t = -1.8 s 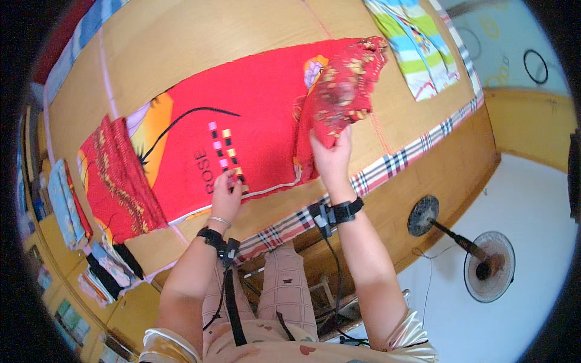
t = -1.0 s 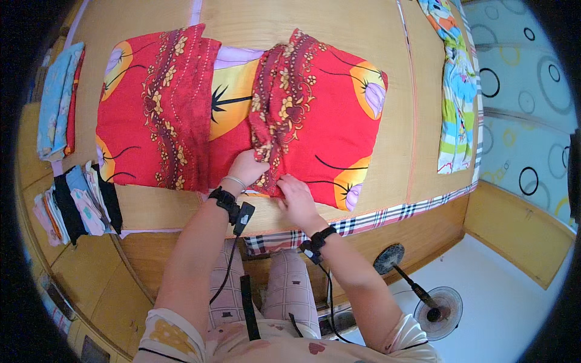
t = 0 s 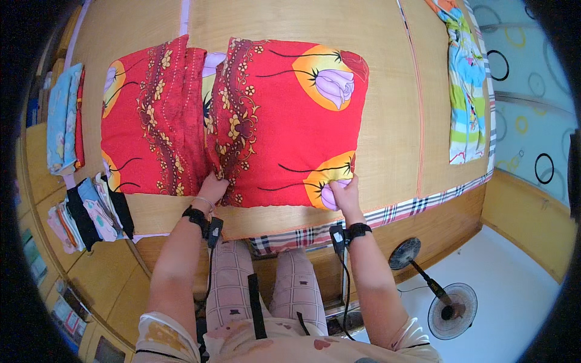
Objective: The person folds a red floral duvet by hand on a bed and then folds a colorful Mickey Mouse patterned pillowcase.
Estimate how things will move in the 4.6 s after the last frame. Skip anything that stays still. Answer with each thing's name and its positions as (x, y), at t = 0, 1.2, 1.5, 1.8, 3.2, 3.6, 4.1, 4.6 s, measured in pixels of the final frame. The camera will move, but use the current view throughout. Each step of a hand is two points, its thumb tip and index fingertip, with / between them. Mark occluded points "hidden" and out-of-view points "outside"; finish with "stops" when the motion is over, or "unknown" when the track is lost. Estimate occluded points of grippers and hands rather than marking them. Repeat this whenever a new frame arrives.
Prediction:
red floral duvet: (238, 123) (233, 121) (211, 124) (192, 119) (310, 126) (302, 124) (313, 129) (311, 136)
left hand: (224, 181)/(220, 174) (218, 167)/(207, 144) (196, 176)/(190, 149) (143, 157)/(126, 143) (339, 231)/(348, 199) (299, 203)/(304, 177) (350, 155)/(365, 123) (365, 129)/(371, 92)
right hand: (331, 181)/(346, 171) (295, 189)/(303, 162) (231, 154)/(237, 123) (165, 143)/(162, 115) (369, 221)/(371, 214) (344, 194)/(355, 189) (363, 198)/(373, 191) (353, 192)/(366, 176)

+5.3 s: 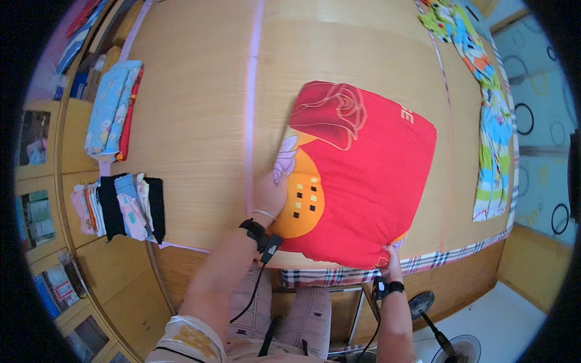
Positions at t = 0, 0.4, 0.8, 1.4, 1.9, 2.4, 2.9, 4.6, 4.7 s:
red floral duvet: (354, 177) (248, 113) (154, 97) stops
striped Mickey Mouse cover: (490, 104) (490, 104) (490, 104) (490, 104) (490, 104) (490, 104) (499, 159) (362, 151) (352, 151)
left hand: (285, 171)/(282, 175) (166, 109)/(169, 117) (131, 140)/(125, 131) (193, 149)/(180, 132) (372, 195)/(373, 174) (434, 204)/(429, 173) (433, 207)/(427, 175) (276, 223)/(265, 203) (267, 220)/(255, 200)
right hand: (385, 246)/(381, 239) (298, 189)/(295, 184) (172, 133)/(178, 124) (216, 161)/(222, 147) (378, 197)/(386, 192) (471, 193)/(481, 189) (461, 191)/(460, 191) (294, 238)/(297, 238) (283, 238)/(285, 238)

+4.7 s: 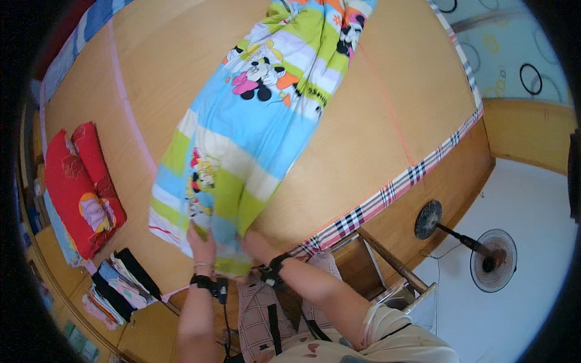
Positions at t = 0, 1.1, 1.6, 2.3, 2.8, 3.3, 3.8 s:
striped Mickey Mouse cover: (256, 118) (273, 119) (305, 134) (314, 119) (339, 139) (352, 139) (391, 133)
left hand: (212, 233)/(192, 223) (230, 209)/(223, 213) (285, 207)/(263, 189) (319, 206)/(307, 184) (349, 225)/(337, 202) (381, 204)/(363, 190) (445, 170)/(428, 161)
right hand: (237, 240)/(241, 238) (311, 164)/(313, 156) (318, 204)/(322, 211) (374, 126)/(375, 123) (375, 200)/(372, 204) (403, 190)/(400, 187) (448, 150)/(444, 149)

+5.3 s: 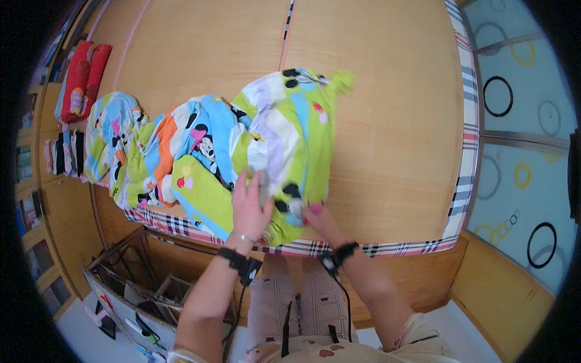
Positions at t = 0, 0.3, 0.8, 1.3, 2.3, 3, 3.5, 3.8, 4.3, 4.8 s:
striped Mickey Mouse cover: (213, 150) (238, 168) (236, 177) (248, 186) (246, 185) (265, 188) (272, 194) (283, 189) (273, 181) (259, 183)
left hand: (271, 199)/(262, 173) (280, 198)/(281, 178) (262, 207)/(250, 203) (341, 187)/(338, 171) (285, 212)/(290, 204) (276, 219)/(280, 206) (350, 201)/(343, 179) (296, 193)/(292, 170) (248, 137)/(251, 128) (269, 204)/(275, 191)
right hand: (304, 213)/(303, 215) (319, 260)/(317, 256) (309, 267)/(318, 258) (438, 239)/(448, 227) (398, 247)/(412, 233) (346, 217)/(355, 202) (399, 220)/(418, 206) (382, 175)/(392, 153) (370, 193)/(380, 177) (345, 275)/(345, 264)

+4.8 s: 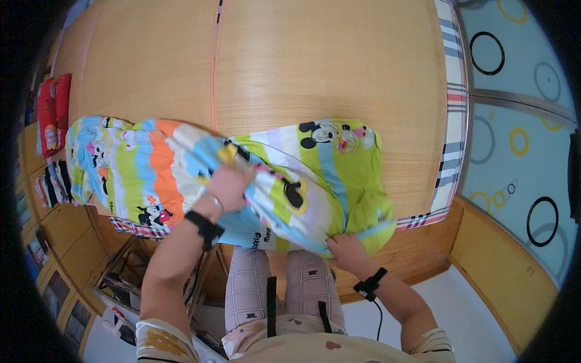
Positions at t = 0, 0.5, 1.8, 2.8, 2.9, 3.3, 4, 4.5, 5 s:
striped Mickey Mouse cover: (231, 177) (219, 192) (216, 200) (241, 186) (240, 180) (237, 177) (238, 176) (258, 190) (249, 173)
left hand: (245, 197)/(249, 182) (234, 205)/(230, 195) (226, 218)/(230, 215) (264, 192)/(263, 182) (258, 214)/(253, 198) (224, 211)/(207, 215) (274, 196)/(288, 200) (300, 159)/(307, 154) (284, 238)/(275, 219)
right hand: (334, 255)/(331, 244) (339, 142)/(341, 128) (334, 248)/(331, 231) (368, 211)/(372, 196) (342, 231)/(345, 215) (338, 249)/(339, 240) (322, 235)/(337, 222) (421, 167)/(433, 159) (361, 224)/(375, 225)

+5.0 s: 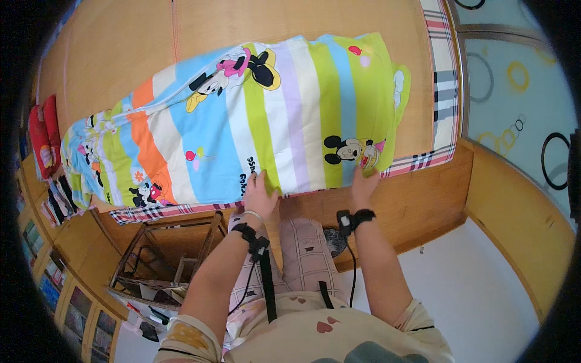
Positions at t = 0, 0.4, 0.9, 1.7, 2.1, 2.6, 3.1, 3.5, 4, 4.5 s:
striped Mickey Mouse cover: (227, 127) (239, 118) (234, 125) (191, 129) (167, 133) (170, 136) (136, 139) (149, 124) (155, 137) (173, 141)
left hand: (274, 190)/(261, 170) (285, 147)/(277, 125) (283, 152)/(275, 130) (157, 113)/(157, 109) (154, 81)/(148, 71) (162, 194)/(163, 200) (132, 168)/(137, 163) (172, 150)/(174, 145) (187, 203)/(192, 196) (184, 182)/(198, 178)
right hand: (358, 165)/(374, 165) (373, 127)/(380, 127) (378, 157)/(390, 151) (260, 81)/(260, 70) (268, 46)/(272, 31) (209, 196)/(196, 179) (192, 140)/(184, 129) (190, 128)/(181, 118) (189, 143)/(179, 131) (245, 198)/(254, 191)

